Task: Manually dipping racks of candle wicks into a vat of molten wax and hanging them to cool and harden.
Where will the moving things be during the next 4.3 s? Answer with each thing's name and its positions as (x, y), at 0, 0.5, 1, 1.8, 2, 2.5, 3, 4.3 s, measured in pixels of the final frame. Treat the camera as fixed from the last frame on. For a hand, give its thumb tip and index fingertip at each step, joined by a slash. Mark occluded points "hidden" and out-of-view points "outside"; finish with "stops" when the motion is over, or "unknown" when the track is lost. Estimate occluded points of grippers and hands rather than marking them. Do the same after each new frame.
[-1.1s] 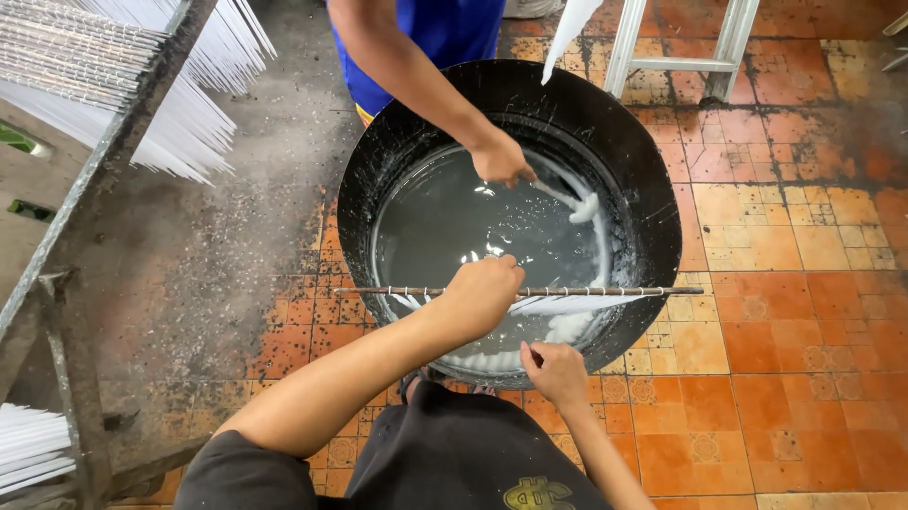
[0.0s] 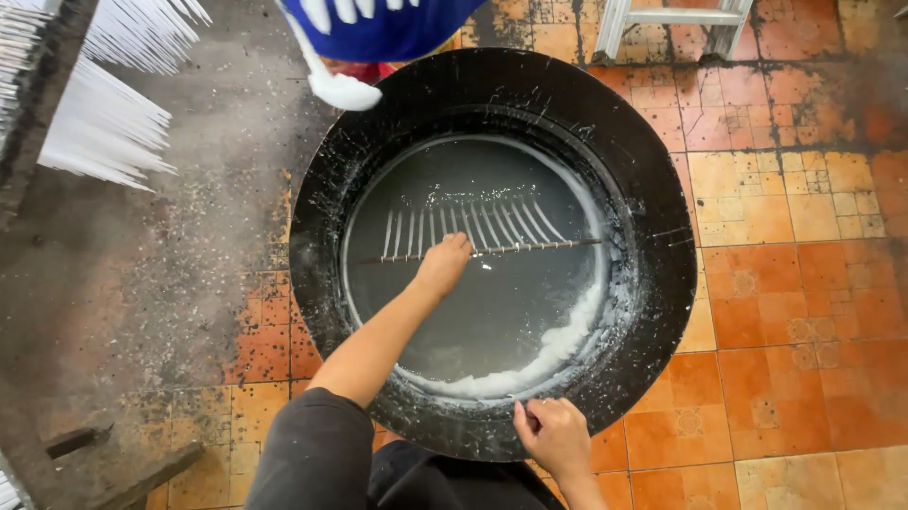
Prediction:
rod of hanging white candles: (475, 244) (474, 258) (491, 250) (585, 428) (627, 488) (635, 440) (641, 488) (484, 262)
left hand: (457, 257)/(462, 255) (457, 278)/(465, 272) (465, 257)/(476, 257) (591, 386)/(583, 377) (639, 439)/(623, 444) (634, 402)/(638, 408) (618, 441)/(615, 445) (472, 277)/(468, 274)
right hand: (519, 406)/(534, 430) (517, 402)/(536, 428) (517, 411)/(538, 440) (513, 423)/(535, 446) (515, 425)/(536, 444) (516, 427)/(529, 428) (519, 421)/(531, 429) (518, 407)/(539, 435)

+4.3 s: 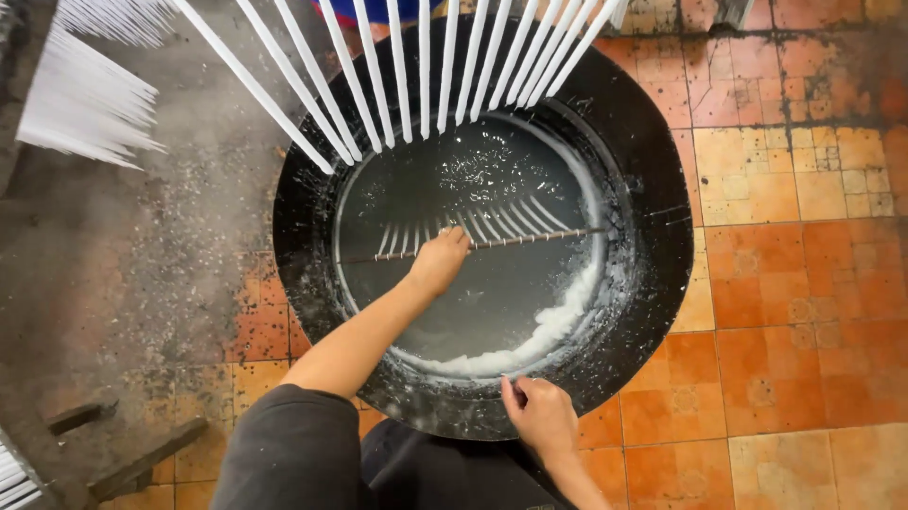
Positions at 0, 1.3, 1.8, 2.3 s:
rod of hanging white candles: (475, 238) (500, 272) (547, 335) (629, 368)
left hand: (463, 253)/(459, 250) (486, 279)/(480, 272) (526, 305)/(519, 301) (670, 243)/(659, 293)
right hand: (506, 382)/(526, 410) (502, 397)/(524, 421) (505, 404)/(523, 426) (510, 406)/(531, 440)

